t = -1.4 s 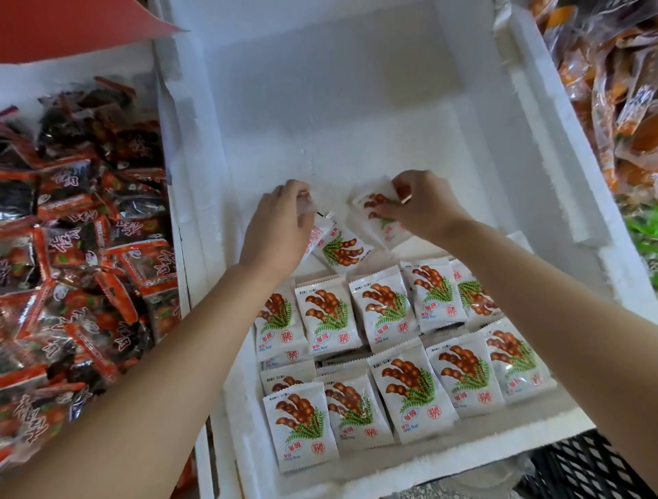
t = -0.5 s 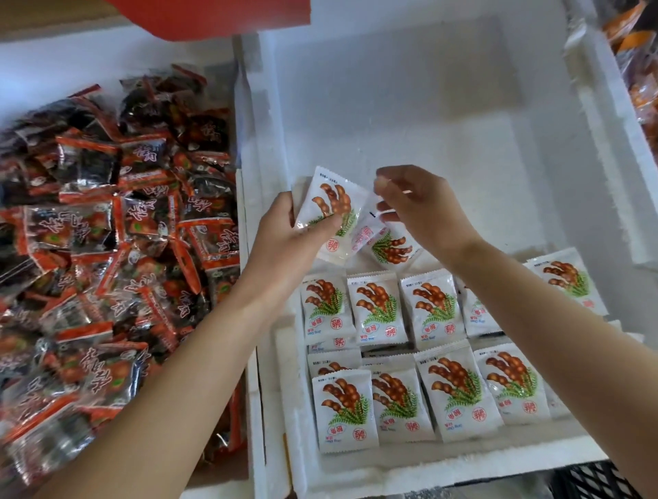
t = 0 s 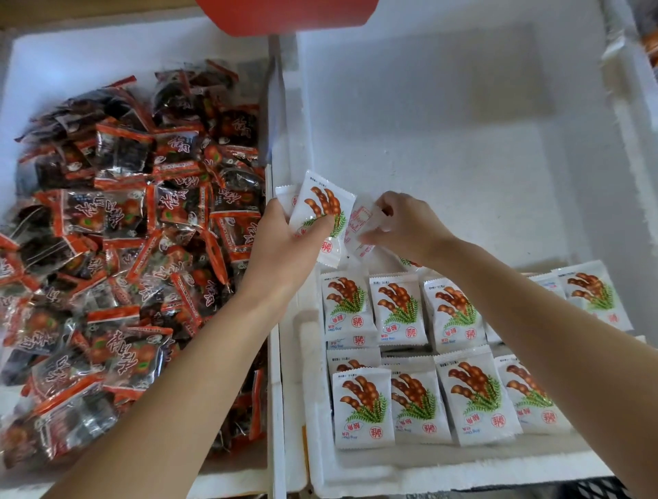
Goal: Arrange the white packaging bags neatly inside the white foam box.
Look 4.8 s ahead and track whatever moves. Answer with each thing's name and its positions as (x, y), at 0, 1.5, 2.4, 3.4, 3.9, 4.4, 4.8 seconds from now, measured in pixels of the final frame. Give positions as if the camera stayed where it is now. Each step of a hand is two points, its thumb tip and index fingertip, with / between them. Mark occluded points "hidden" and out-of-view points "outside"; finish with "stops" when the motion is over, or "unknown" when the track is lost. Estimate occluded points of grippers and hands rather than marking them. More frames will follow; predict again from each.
white snack packet: (287, 199) (296, 204) (220, 248) (312, 296) (365, 327) (440, 317) (505, 337)
white snack packet: (322, 214) (334, 251) (248, 316) (330, 388) (406, 413) (524, 394) (624, 429)
white snack packet: (362, 228) (336, 195) (279, 230) (377, 284) (420, 308) (557, 370) (556, 408)
white snack packet: (409, 261) (405, 208) hidden hidden hidden hidden hidden
left hand: (330, 211)/(318, 199) (345, 213)/(332, 197) (304, 238)/(291, 219) (358, 280)/(351, 268) (395, 323)/(394, 303) (453, 311)/(445, 292) (504, 333)/(492, 313)
right hand: (359, 237)/(369, 214) (405, 208)/(414, 187) (330, 275)/(333, 269) (373, 253)/(379, 260) (435, 264)/(432, 275) (539, 335)/(544, 342) (553, 335)/(532, 327)

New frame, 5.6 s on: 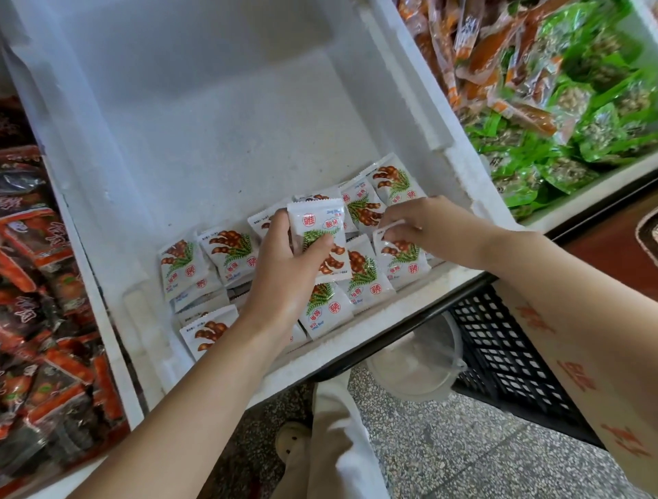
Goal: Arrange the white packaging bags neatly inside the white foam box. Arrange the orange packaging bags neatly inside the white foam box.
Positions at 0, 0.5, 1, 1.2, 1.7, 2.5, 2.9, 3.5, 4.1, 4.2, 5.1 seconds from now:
white snack packet: (321, 239) (358, 234) (417, 203) (449, 196) (436, 231) (395, 252) hidden hidden hidden hidden hidden
pile of orange-edged snack packets: (43, 309) (43, 309) (43, 309) (43, 309) (43, 309) (43, 309) (26, 262) (27, 264) (48, 259) (42, 270) outside
left hand: (331, 234)/(324, 218) (360, 251)/(360, 212) (418, 202)/(393, 162) (404, 211)/(398, 182) (388, 247)/(387, 226) (70, 399)/(59, 367) (21, 445)/outside outside outside outside outside
right hand: (384, 231)/(374, 231) (388, 212)/(370, 190) (391, 228)/(397, 195) (434, 191)/(442, 181) (436, 213)/(413, 197) (129, 328)/(87, 312) (57, 456)/outside (8, 348)/outside outside outside (79, 374)/outside

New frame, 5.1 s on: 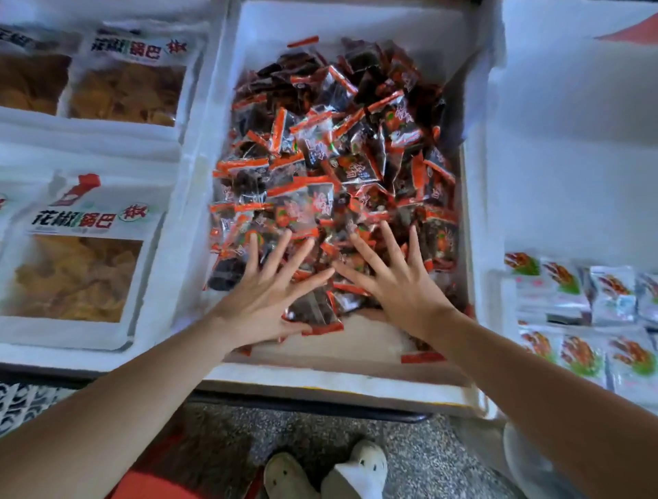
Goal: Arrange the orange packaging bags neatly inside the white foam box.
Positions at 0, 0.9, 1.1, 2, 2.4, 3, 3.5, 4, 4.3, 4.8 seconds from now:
pile of orange-edged snack packets: (334, 185) (337, 121) (338, 126) (334, 129) (332, 128) (341, 143) stops
bunch of orange-edged snack packets: hidden hidden hidden hidden (317, 218) (344, 231) (359, 247) (273, 262) (256, 255) (215, 235)
orange-edged snack packet: hidden hidden hidden hidden hidden hidden hidden hidden (330, 260) (339, 273)
left hand: (307, 321)/(332, 258) (343, 190)/(348, 129) (331, 215)/(340, 166) (293, 227)/(332, 181) (321, 225)/(312, 218) (348, 251)/(357, 228) (376, 236)/(370, 233) (275, 247)/(272, 243) (261, 241)/(257, 240) (225, 223)/(218, 212)
right hand: (371, 302)/(339, 250) (365, 168)/(353, 108) (385, 189)/(371, 128) (329, 208)/(324, 154) (368, 196)/(340, 157) (340, 251)/(349, 188) (361, 241)/(370, 221) (332, 246)/(311, 201) (328, 265)/(328, 222) (323, 263)/(336, 269)

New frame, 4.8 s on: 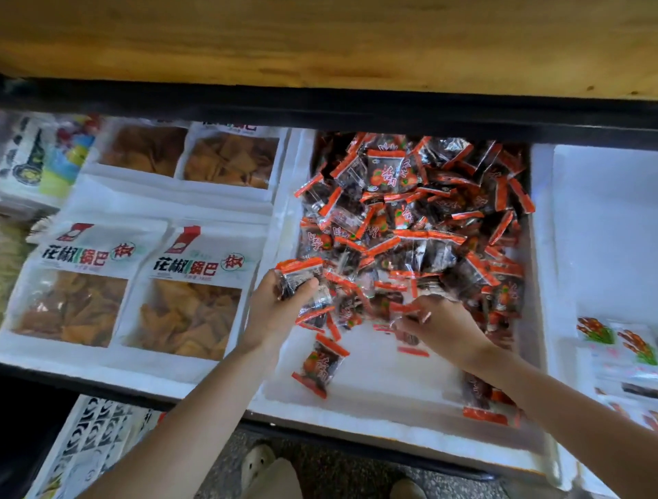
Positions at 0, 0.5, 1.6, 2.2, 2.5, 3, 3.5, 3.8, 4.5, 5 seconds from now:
bunch of orange-edged snack packets: (305, 290) (295, 289) (282, 298) (300, 302) (317, 308) (338, 307) (344, 269) (365, 257) (408, 291) (420, 304)
orange-edged snack packet: (409, 327) (324, 363) (328, 350) (333, 368) stops
orange-edged snack packet: hidden (389, 315) (389, 315) (375, 308) (399, 326) (369, 377) stops
orange-edged snack packet: hidden hidden hidden hidden hidden hidden (357, 310) (400, 289) (415, 292) (424, 304)
left hand: (315, 280)/(308, 269) (307, 281)/(300, 270) (293, 291)/(285, 279) (312, 293)/(306, 282) (327, 302)/(324, 288) (350, 302)/(343, 286) (360, 263)/(349, 244) (380, 254)/(377, 246) (428, 298)/(427, 278) (441, 315)/(434, 287)
right hand: (394, 317)/(404, 322) (333, 355)/(331, 349) (322, 331)/(318, 337) (375, 312)/(378, 282) (396, 317)/(412, 303) (363, 353)/(369, 335) (372, 303)/(371, 304) (413, 267)/(414, 280) (444, 294)/(448, 284) (479, 361)/(493, 339)

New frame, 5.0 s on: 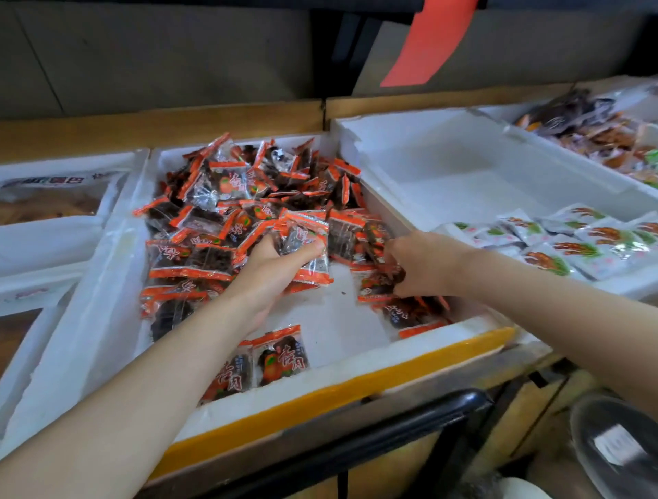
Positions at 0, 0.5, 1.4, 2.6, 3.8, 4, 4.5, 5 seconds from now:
bunch of orange-edged snack packets: (302, 247) (307, 245) (321, 248) (308, 236) (297, 227) (291, 221) (308, 220) (311, 214)
orange-edged snack packet: (382, 257) (331, 228) (325, 243) (310, 234) (299, 225) (293, 218) (310, 218) (313, 212)
orange-edged snack packet: (431, 299) (431, 299) (429, 312) (322, 348) stops
orange-edged snack packet: (411, 317) (411, 317) (411, 317) (396, 322) (367, 333) stops
orange-edged snack packet: (376, 287) (376, 287) (376, 287) (376, 287) (313, 306) (311, 284) (416, 310) (413, 321)
left hand: (324, 237)/(309, 229) (314, 223)/(324, 236) (340, 233)/(340, 232) (333, 217)/(331, 219) (321, 196)/(306, 208) (310, 180)/(297, 196) (329, 205)/(331, 203) (327, 197)/(328, 193)
right hand: (389, 285)/(389, 262) (341, 215)/(338, 209) (404, 301)/(393, 302) (398, 343)/(382, 302) (306, 313)/(329, 297) (315, 265)/(333, 268) (399, 285)/(405, 290) (377, 275)/(367, 249)

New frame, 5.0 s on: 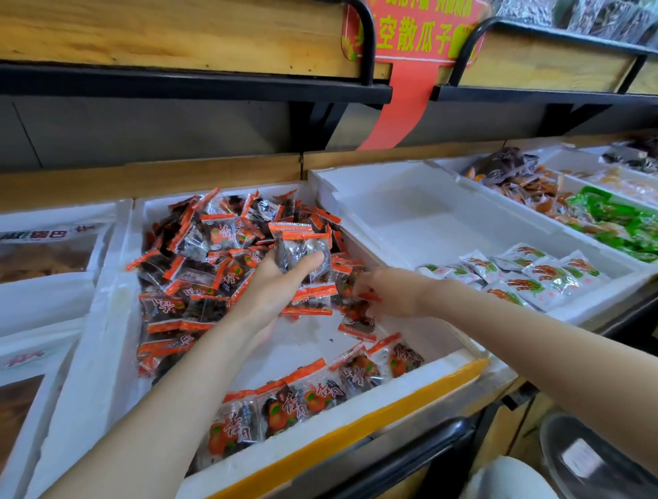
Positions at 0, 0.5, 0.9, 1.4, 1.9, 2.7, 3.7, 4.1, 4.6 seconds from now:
bunch of orange-edged snack packets: (305, 265) (280, 263) (263, 259) (113, 272) (97, 305) (82, 314) (160, 295) (183, 291) (198, 292)
orange-edged snack packet: (307, 263) (283, 261) (266, 256) (115, 269) (100, 300) (84, 309) (162, 292) (186, 288) (200, 288)
orange-edged snack packet: (357, 312) (337, 311) (297, 303) (229, 360) (219, 383) hidden (216, 374) stops
orange-edged snack packet: hidden hidden hidden (178, 376) (169, 383) (172, 383) (171, 394) stops
orange-edged snack packet: hidden hidden hidden hidden hidden hidden (256, 303) (267, 349) (270, 354)
left hand: (321, 251)/(319, 246) (297, 246)/(297, 240) (282, 240)/(280, 233) (137, 253)/(139, 240) (124, 272)/(119, 270) (106, 283)/(102, 270) (179, 271)/(170, 267) (203, 268)/(196, 263) (219, 261)/(201, 257)
right hand: (363, 316)/(352, 292) (329, 324)/(323, 290) (292, 284)/(302, 288) (217, 343)/(226, 344) (173, 398)/(165, 348) (177, 403)/(148, 370) (248, 296)/(268, 291) (253, 343)/(268, 341) (240, 331)/(246, 320)

